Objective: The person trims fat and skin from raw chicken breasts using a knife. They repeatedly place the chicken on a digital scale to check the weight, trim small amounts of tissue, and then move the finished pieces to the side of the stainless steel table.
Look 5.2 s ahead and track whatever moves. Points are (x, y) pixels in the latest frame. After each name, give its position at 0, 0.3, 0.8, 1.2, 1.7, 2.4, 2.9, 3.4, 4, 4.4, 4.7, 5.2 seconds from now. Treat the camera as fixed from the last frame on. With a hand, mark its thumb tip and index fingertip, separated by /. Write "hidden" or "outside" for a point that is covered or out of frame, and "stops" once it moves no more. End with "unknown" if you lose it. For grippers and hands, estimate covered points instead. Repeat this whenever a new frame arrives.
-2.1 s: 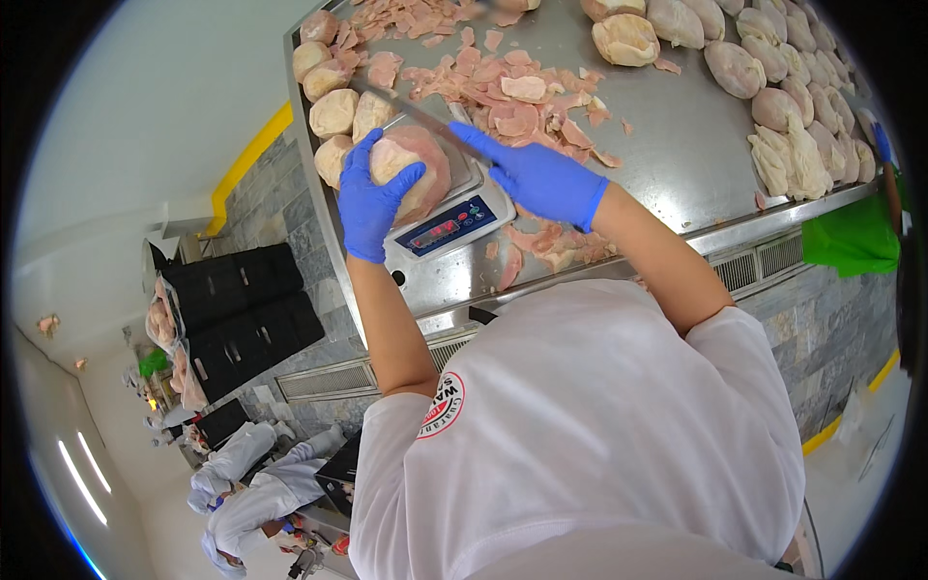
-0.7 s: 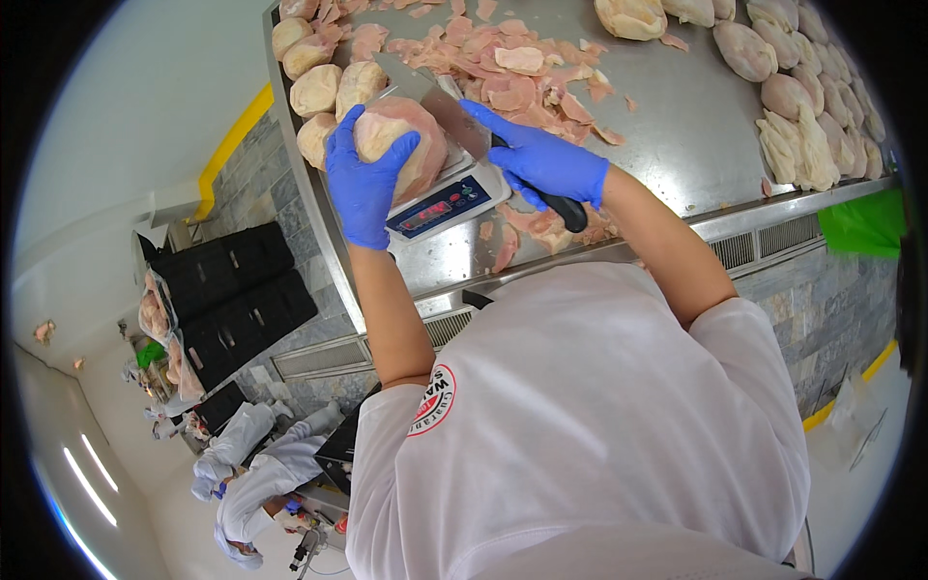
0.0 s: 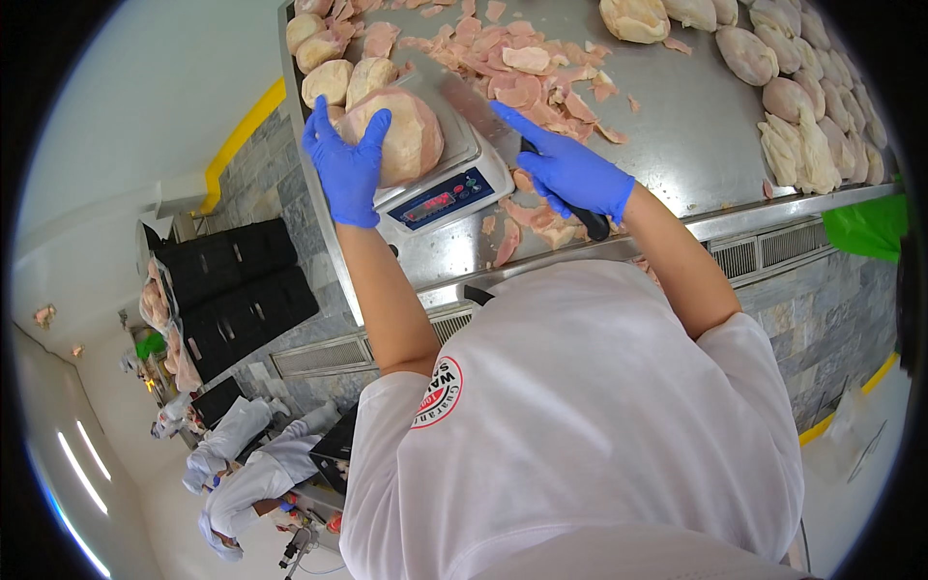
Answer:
large black-handled knife: (496, 130) (450, 116) (484, 139) (456, 130) (453, 124) (614, 112) (593, 107) (522, 105) (459, 142) (447, 150) (415, 130) (453, 78)
raw chicken breast: (393, 138) (396, 135) (390, 138) (393, 137) (382, 143) (385, 138) (386, 121) (392, 110) (412, 134) (419, 133) (420, 131) (411, 138)
left hand: (389, 117)/(337, 104) (401, 113)/(361, 97) (378, 117)/(334, 117) (386, 109)/(356, 98) (355, 120)/(334, 114) (322, 154)/(295, 149) (367, 109)/(362, 91) (403, 127)/(357, 79) (406, 129)/(373, 76) (414, 139)/(387, 84) (429, 141)/(393, 86) (422, 153)/(356, 112)
right hand: (526, 167)/(497, 117) (466, 147)/(445, 102) (514, 174)/(485, 122) (480, 170)/(454, 118) (480, 137)/(447, 94) (614, 139)/(623, 95) (597, 143)/(621, 101) (563, 153)/(575, 109) (519, 168)/(526, 114) (501, 169)/(500, 114) (474, 149)/(470, 96) (494, 119)/(502, 85)

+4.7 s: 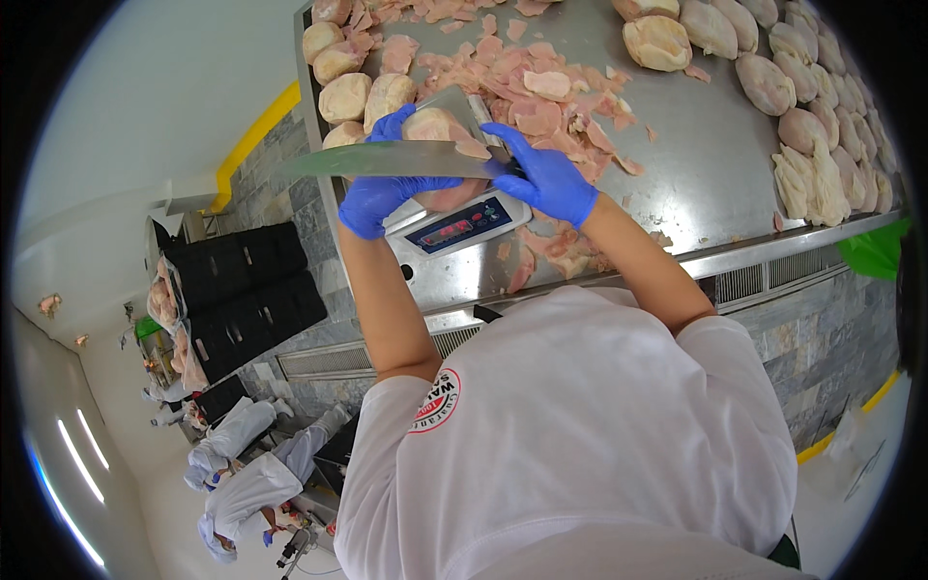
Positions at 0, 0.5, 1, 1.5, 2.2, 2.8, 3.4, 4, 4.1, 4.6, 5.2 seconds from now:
large black-handled knife: (435, 159) (473, 104) (493, 192) (417, 187) (431, 155) (427, 109) (512, 149) (455, 126) (470, 139) (493, 125) (421, 123)
left hand: (448, 170)/(413, 111) (441, 182)/(374, 135) (438, 193)/(407, 125) (445, 206)/(409, 125) (443, 212)/(419, 127) (432, 206)/(402, 113) (451, 180)/(382, 132) (456, 183)/(390, 126) (454, 188)/(390, 127) (450, 175)/(372, 127) (453, 171)/(383, 129)
right hand: (494, 182)/(490, 126) (515, 150)/(522, 113) (541, 216)/(546, 158) (463, 204)/(464, 132) (490, 177)/(487, 130) (464, 142)/(448, 115) (558, 200)/(560, 169) (512, 173)/(467, 123) (519, 182)/(480, 131) (558, 187)/(514, 124) (477, 169)/(433, 125)

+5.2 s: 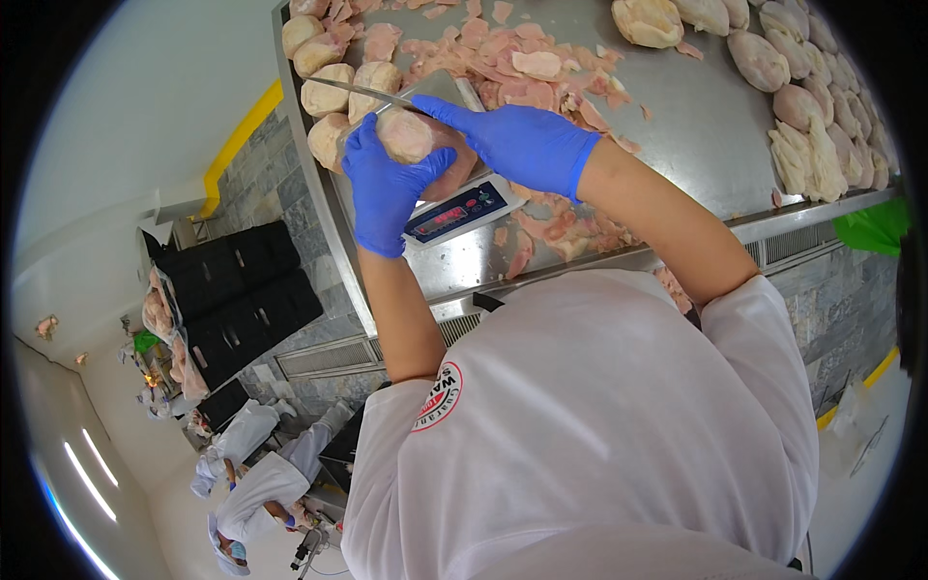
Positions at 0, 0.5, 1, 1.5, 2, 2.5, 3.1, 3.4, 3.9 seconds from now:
large black-handled knife: (410, 106) (454, 132) (488, 133) (443, 119) (521, 134) (449, 119) (582, 126) (583, 144) (637, 251)
left hand: (445, 155)/(370, 116) (439, 150)/(363, 118) (436, 162)/(373, 117) (444, 160)/(383, 125) (425, 154)/(367, 138) (433, 149)/(372, 136) (355, 159)/(303, 169) (320, 178)/(269, 188) (348, 177)/(294, 173)
right hand: (472, 151)/(423, 107) (491, 155)/(444, 118) (558, 179)/(510, 123) (484, 149)/(439, 109) (564, 192)/(525, 129) (492, 157)/(450, 102) (602, 171)/(588, 116) (616, 194)/(603, 138) (678, 279)/(650, 235)

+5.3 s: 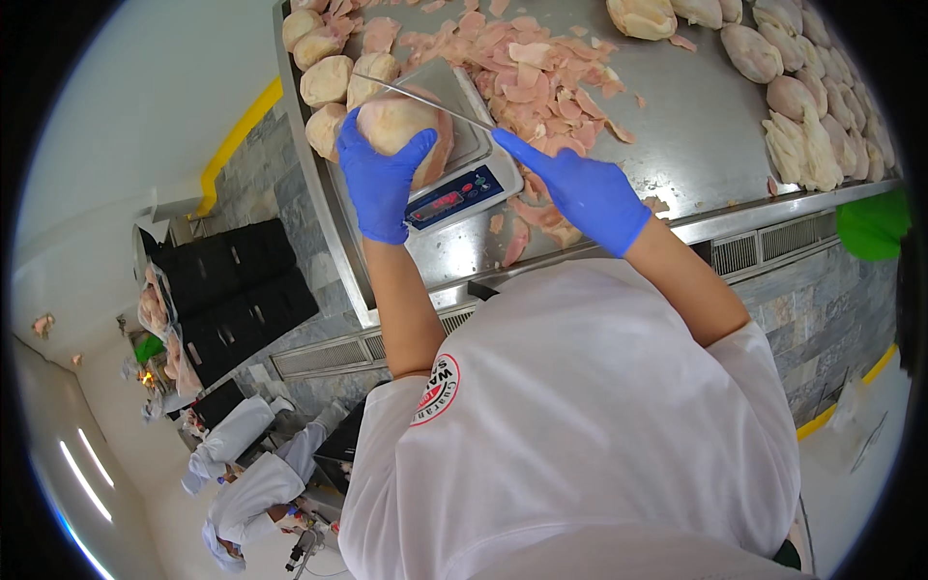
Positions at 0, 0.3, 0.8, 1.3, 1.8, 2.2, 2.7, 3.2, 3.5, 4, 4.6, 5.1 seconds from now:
large black-handled knife: (478, 125) (398, 74) (428, 85) (465, 100) (398, 74) (404, 75) (451, 97) (452, 93) (461, 116) (612, 117) (558, 99) (470, 135)
left hand: (430, 137)/(364, 111) (431, 136)/(362, 111) (427, 134)/(364, 105) (428, 141)/(374, 99) (433, 136)/(374, 99) (434, 134)/(375, 96) (436, 133)/(379, 95) (435, 141)/(385, 94) (432, 137)/(378, 96) (360, 131)/(290, 107) (401, 133)/(348, 111) (421, 142)/(377, 101)
right hand: (555, 190)/(504, 137) (456, 111)/(404, 76) (475, 120)/(420, 74) (516, 147)/(467, 94) (432, 114)/(383, 71) (460, 117)/(408, 77) (480, 124)/(444, 81) (484, 116)/(445, 77) (488, 140)/(454, 96) (625, 154)/(623, 112) (592, 136)/(607, 100) (522, 152)/(529, 93)

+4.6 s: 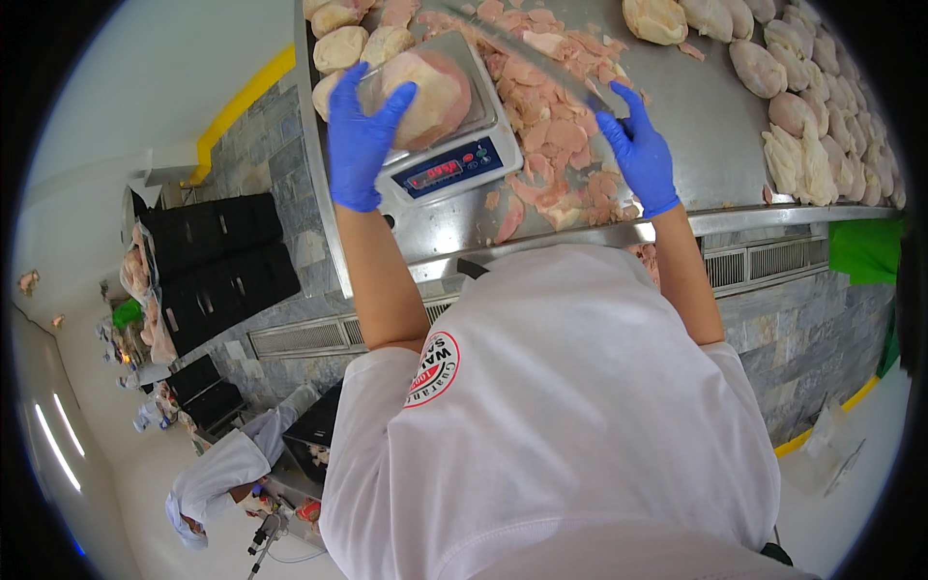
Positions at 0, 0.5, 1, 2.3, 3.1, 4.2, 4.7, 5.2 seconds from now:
large black-handled knife: (568, 81) (479, 104) (401, 87) (441, 111) (463, 115) (453, 43) (578, 77) (586, 77)
raw chicken breast: (420, 100) (422, 94) (428, 94) (432, 90) (446, 91) (455, 93) (448, 99) (451, 111)
left hand: (413, 91)/(363, 67) (430, 106)/(393, 63) (445, 116)/(408, 62) (435, 113)/(397, 57) (457, 128)/(416, 59) (467, 115)/(430, 48) (394, 85)/(337, 39) (463, 137)/(477, 62)
right hand: (598, 117)/(615, 88) (528, 126)/(541, 72) (459, 98)/(459, 49) (494, 117)/(493, 61) (520, 132)/(515, 81) (470, 43)/(455, 44) (565, 99)/(578, 85) (578, 114)/(593, 82)

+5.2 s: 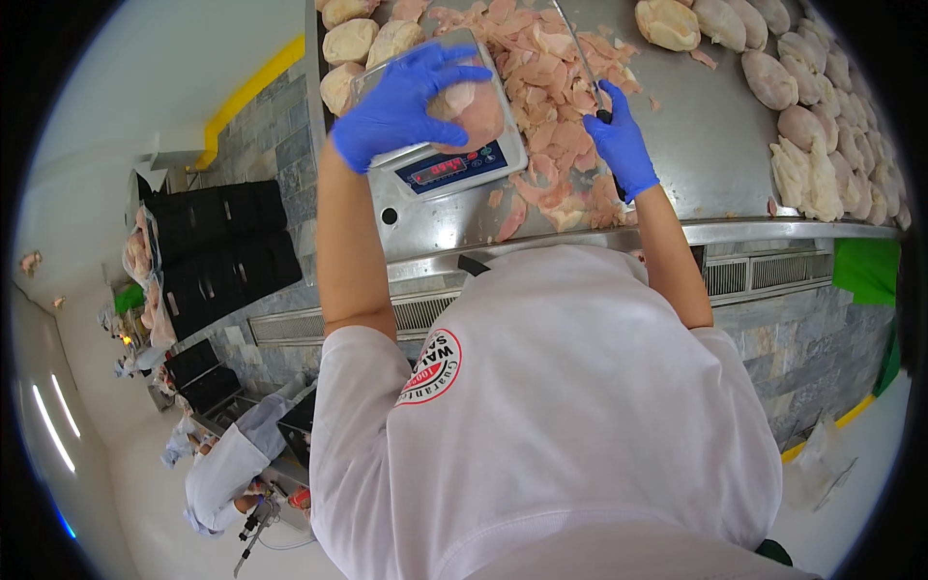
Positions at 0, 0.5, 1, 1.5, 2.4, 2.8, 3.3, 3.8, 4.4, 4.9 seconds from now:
large black-handled knife: (593, 80) (538, 95) (476, 108) (407, 50) (481, 64) (457, 55) (478, 76) (434, 46) (457, 67) (509, 78)
raw chicken breast: (455, 110) (425, 96) (429, 99) (434, 102) (432, 97) (433, 98) (425, 100) (420, 100) (419, 98) (412, 100)
left hand: (466, 136)/(483, 62) (436, 130)/(387, 62) (454, 110)/(413, 61) (446, 124)/(417, 61) (452, 114)/(401, 60) (455, 108)/(404, 59) (451, 106)/(395, 65) (450, 103)/(393, 65) (446, 102)/(391, 63) (429, 98)/(375, 71)
right hand: (584, 117)/(600, 85) (559, 149)/(583, 104) (510, 151)/(530, 117) (451, 74)/(460, 52) (537, 106)/(503, 53) (495, 83)/(461, 52) (539, 124)/(487, 73) (467, 90)/(436, 43) (484, 106)/(454, 53) (538, 131)/(513, 75)

